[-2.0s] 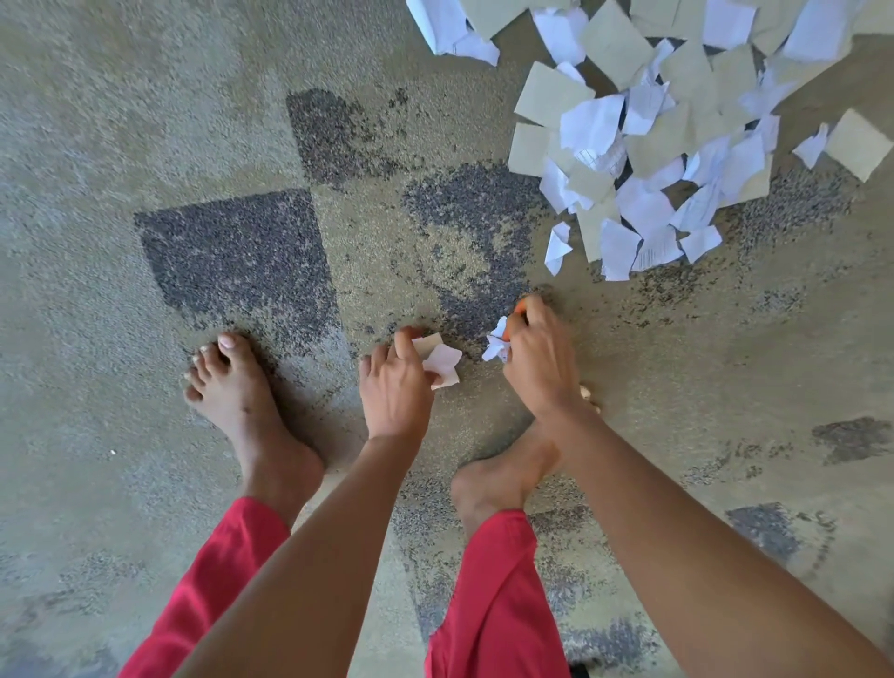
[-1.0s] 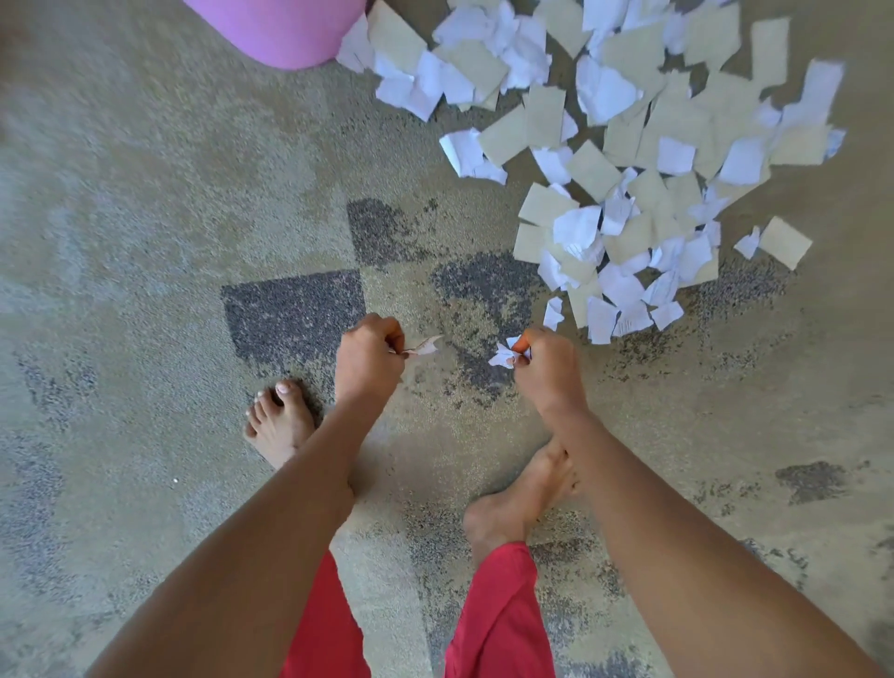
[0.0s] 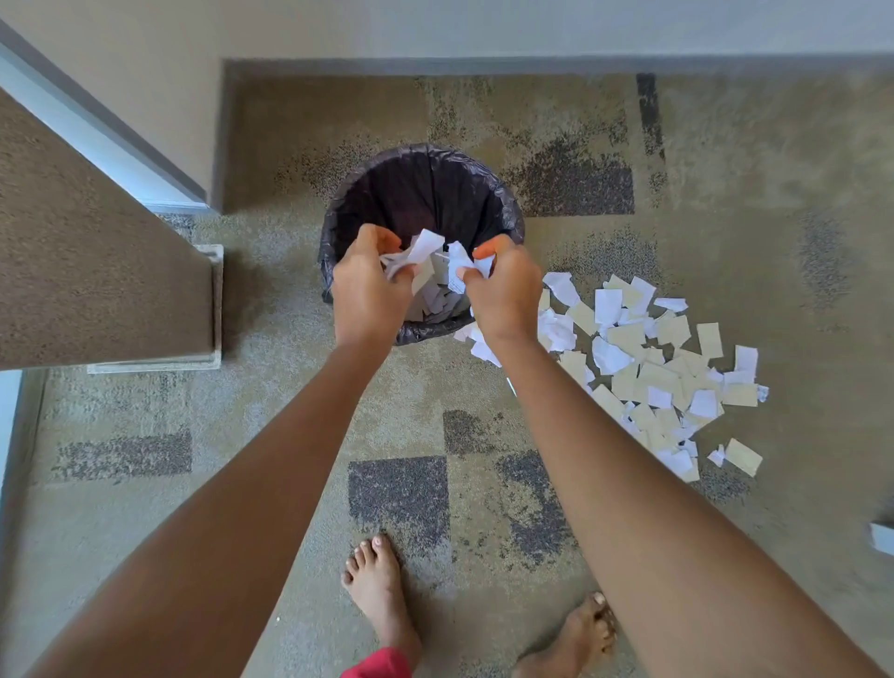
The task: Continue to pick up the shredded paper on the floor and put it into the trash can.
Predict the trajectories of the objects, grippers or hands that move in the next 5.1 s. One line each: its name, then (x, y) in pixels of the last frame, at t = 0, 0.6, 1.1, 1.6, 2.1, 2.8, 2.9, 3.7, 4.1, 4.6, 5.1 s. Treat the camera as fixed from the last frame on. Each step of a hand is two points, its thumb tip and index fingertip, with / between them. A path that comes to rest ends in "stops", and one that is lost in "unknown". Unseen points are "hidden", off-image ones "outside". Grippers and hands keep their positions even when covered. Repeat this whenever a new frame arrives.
handful of beige and white paper scraps: hidden hidden hidden (571, 370) (571, 370) (571, 375) (572, 374) (573, 386) (570, 387) (578, 356) (608, 259)
handful of beige and white paper scraps: hidden hidden hidden (674, 429) (674, 429) (643, 410) (641, 409) (610, 391) (608, 400) (643, 389) (680, 302)
left hand: (411, 262)/(392, 244) (417, 288)/(411, 269) (548, 361)/(538, 351) (559, 412)/(546, 387) (541, 325)/(507, 285) (581, 361)/(541, 320) (585, 356)/(539, 324) (573, 399)/(558, 370) (566, 389)/(564, 375) (574, 357)/(567, 345) (609, 263)/(585, 255)
right hand: (465, 266)/(476, 252) (518, 318)/(512, 310) (598, 413)/(612, 403) (668, 453)/(683, 454) (675, 430)/(703, 461) (630, 400)/(669, 427) (638, 397)/(676, 431) (592, 398)/(620, 395) (604, 408)/(609, 397) (647, 393)/(652, 386) (675, 311)/(691, 304)

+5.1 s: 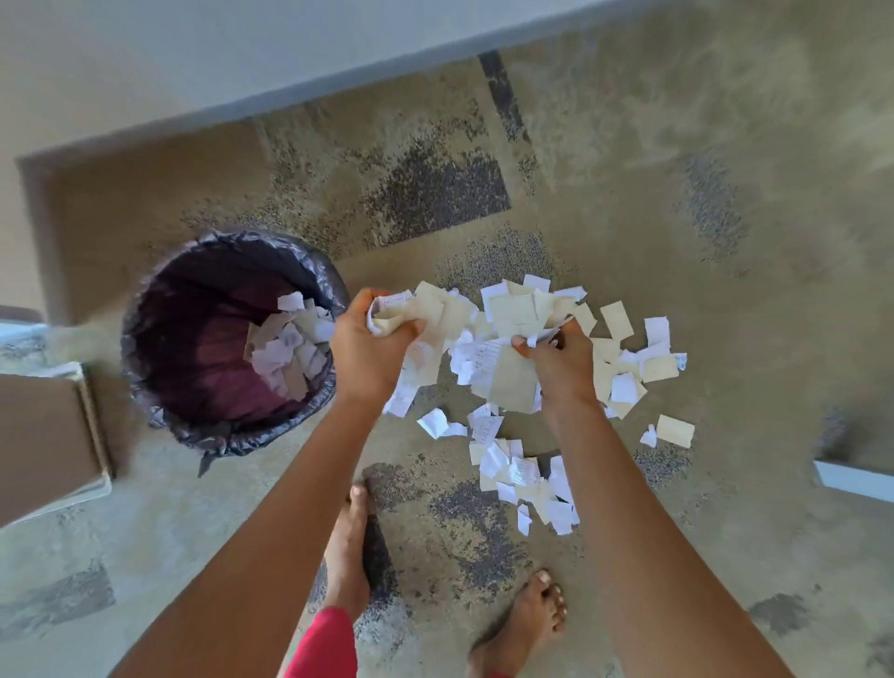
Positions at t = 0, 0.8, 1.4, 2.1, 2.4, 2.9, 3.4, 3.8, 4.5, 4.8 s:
handful of beige and white paper scraps: (416, 324) (180, 317) (209, 331) hidden hidden hidden hidden hidden hidden hidden
handful of beige and white paper scraps: (514, 343) (286, 308) (255, 311) hidden hidden hidden hidden hidden hidden hidden
thin bunch of beige and white paper scraps: hidden hidden hidden (501, 464) (501, 464) (495, 458) (506, 466) (511, 475) (475, 453) (486, 494)
handful of mostly white paper scraps: hidden hidden hidden (553, 492) (553, 492) (553, 481) (554, 483) (542, 480) (545, 480) (522, 514)
left hand: (423, 325)/(397, 321) (197, 315)/(163, 318) (156, 297)/(181, 317) (390, 374)/(387, 357) (505, 470)/(494, 433) (498, 498)/(533, 449) (495, 493)/(522, 451) (496, 486)/(509, 462) (490, 462)/(487, 449) (490, 505)/(493, 490)
right hand: (521, 345)/(533, 336) (285, 317)/(311, 292) (277, 322)/(279, 296) (498, 391)/(494, 377) (574, 479)/(581, 457) (539, 514)/(571, 460) (538, 514)/(570, 478) (534, 504)/(564, 471) (541, 497)/(552, 490) (519, 528)/(530, 522)

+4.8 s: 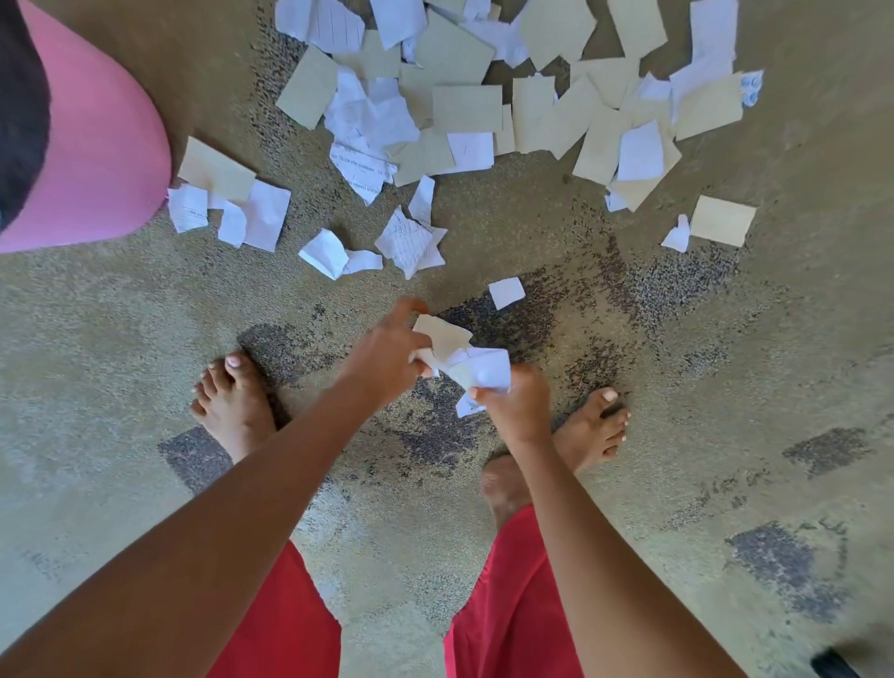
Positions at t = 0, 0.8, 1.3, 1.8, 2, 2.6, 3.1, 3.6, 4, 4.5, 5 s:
thin bunch of beige and white paper scraps: (430, 350) (443, 337) (438, 332) (442, 359) (439, 362) (356, 257) outside outside hidden hidden hidden
handful of mostly white paper scraps: (479, 372) (534, 316) (494, 288) (511, 284) (516, 283) (488, 176) outside outside outside outside hidden
crumpled bunch of white paper scraps: (394, 242) (394, 242) (394, 242) (394, 242) (394, 242) (394, 242) (394, 242) (394, 242) (394, 242) (394, 242) (373, 230)
left hand: (426, 366)/(431, 344) (415, 339)/(433, 301) (405, 327)/(411, 310) (425, 356)/(447, 342) (426, 353)/(444, 341) (325, 263)/(329, 251) unknown
right hand: (473, 391)/(490, 381) (506, 337)/(527, 328) (505, 307)/(513, 281) (502, 309)/(516, 301) (501, 310)/(514, 309) (425, 208)/(436, 205) outside outside outside (270, 125)/(279, 118) (333, 239)/(443, 206)

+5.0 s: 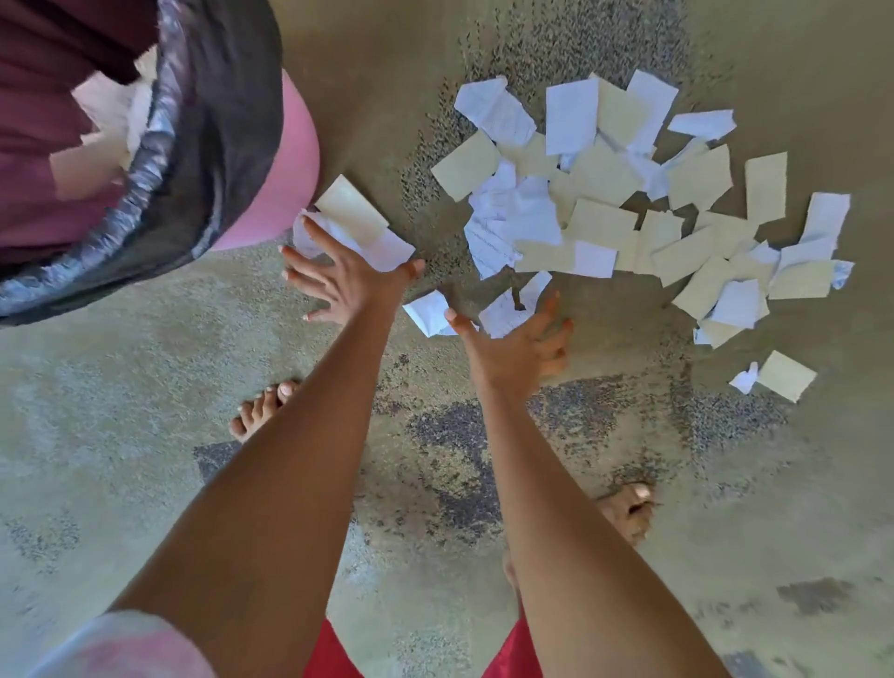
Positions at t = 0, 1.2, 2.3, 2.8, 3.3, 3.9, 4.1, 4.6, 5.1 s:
bunch of white scraps with a beige card: (351, 228) (373, 236) (403, 220) outside outside outside hidden hidden hidden
crumpled bunch of white paper scraps: (489, 310) (486, 312) (532, 283) outside outside outside hidden hidden hidden
left hand: (425, 266)/(307, 225) (399, 253)/(362, 228) (425, 229)/(393, 203) outside outside outside outside (519, 213)/(483, 118) (504, 213)/(525, 60)
right hand: (451, 309)/(553, 302) (477, 341)/(483, 306) (523, 286)/(524, 260) outside outside outside outside (590, 219)/(612, 163) (604, 198)/(597, 64)

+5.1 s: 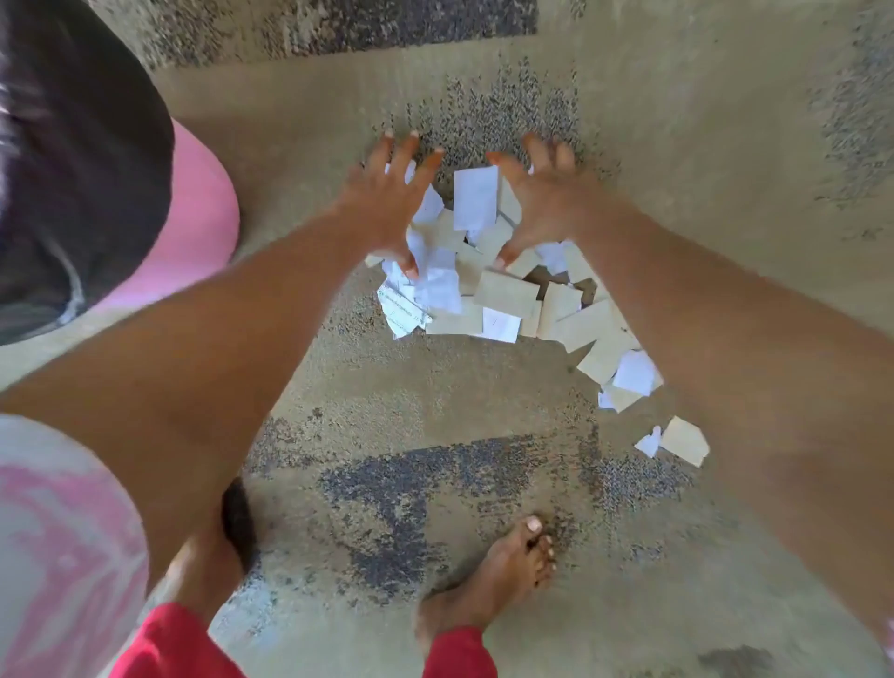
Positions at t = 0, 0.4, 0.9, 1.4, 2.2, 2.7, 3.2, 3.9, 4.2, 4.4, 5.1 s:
large handful of beige and white paper scraps: (423, 252) (426, 260) (434, 298) (435, 309) (333, 189) outside outside outside hidden hidden hidden
large handful of beige and white paper scraps: (506, 249) (495, 257) (492, 301) (480, 310) (511, 226) outside outside outside hidden hidden hidden
left hand: (412, 280)/(429, 149) (432, 318)/(431, 192) (430, 330)/(426, 262) (409, 312)/(430, 292) (293, 225)/(292, 182) outside outside outside outside (254, 303)/(260, 247) (411, 356)/(352, 344)
right hand: (500, 272)/(495, 155) (487, 310)/(479, 202) (492, 326)/(479, 252) (493, 304)/(482, 285) (487, 200)/(506, 158) outside outside outside (293, 128)/(295, 42) (516, 255)/(527, 205) (637, 453)/(701, 424)

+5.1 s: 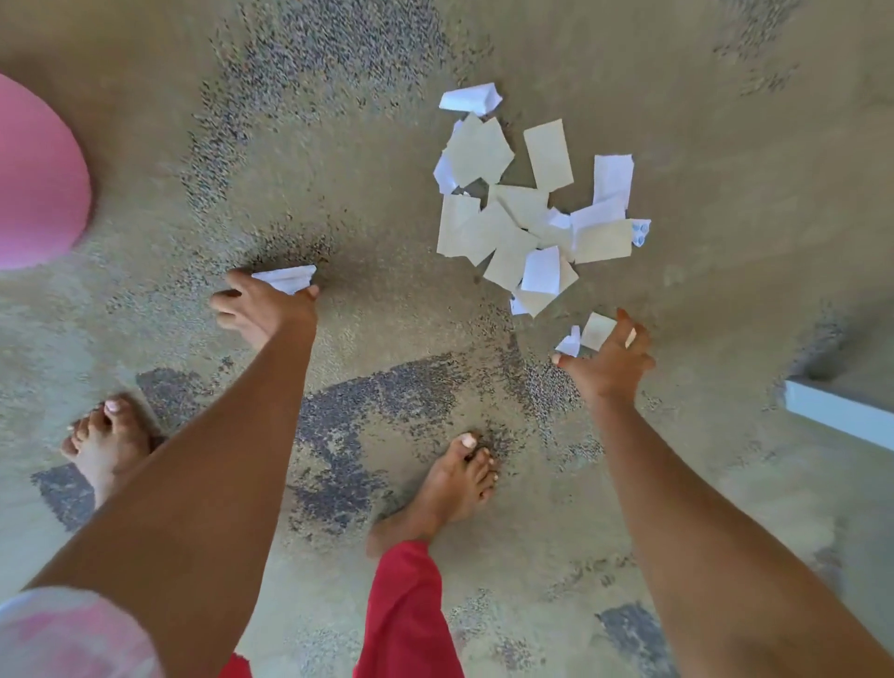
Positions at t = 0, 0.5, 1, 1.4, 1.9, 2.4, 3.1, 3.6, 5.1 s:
small stack of beige and white paper scraps: (472, 157) (472, 157) (472, 157) (484, 173) (477, 223) (459, 246) (346, 195) (98, 164) outside
thick bunch of beige and white paper scraps: (545, 238) (545, 238) (545, 238) (546, 243) (523, 264) (501, 284) (470, 245) (268, 169) outside
left hand: (309, 289)/(242, 285) (343, 249)/(337, 250) (499, 230)/(492, 134) (494, 236)/(511, 94) (467, 263)/(486, 211) (456, 250)/(461, 232) (327, 213)/(328, 196) (82, 193)/(69, 178) outside
right hand: (557, 354)/(618, 315) (566, 345)/(595, 320) (548, 276)/(591, 259) (545, 226)/(618, 157) (493, 298)/(541, 220) (494, 292)/(512, 266) (444, 246)/(472, 235) (202, 138)/(263, 111) outside

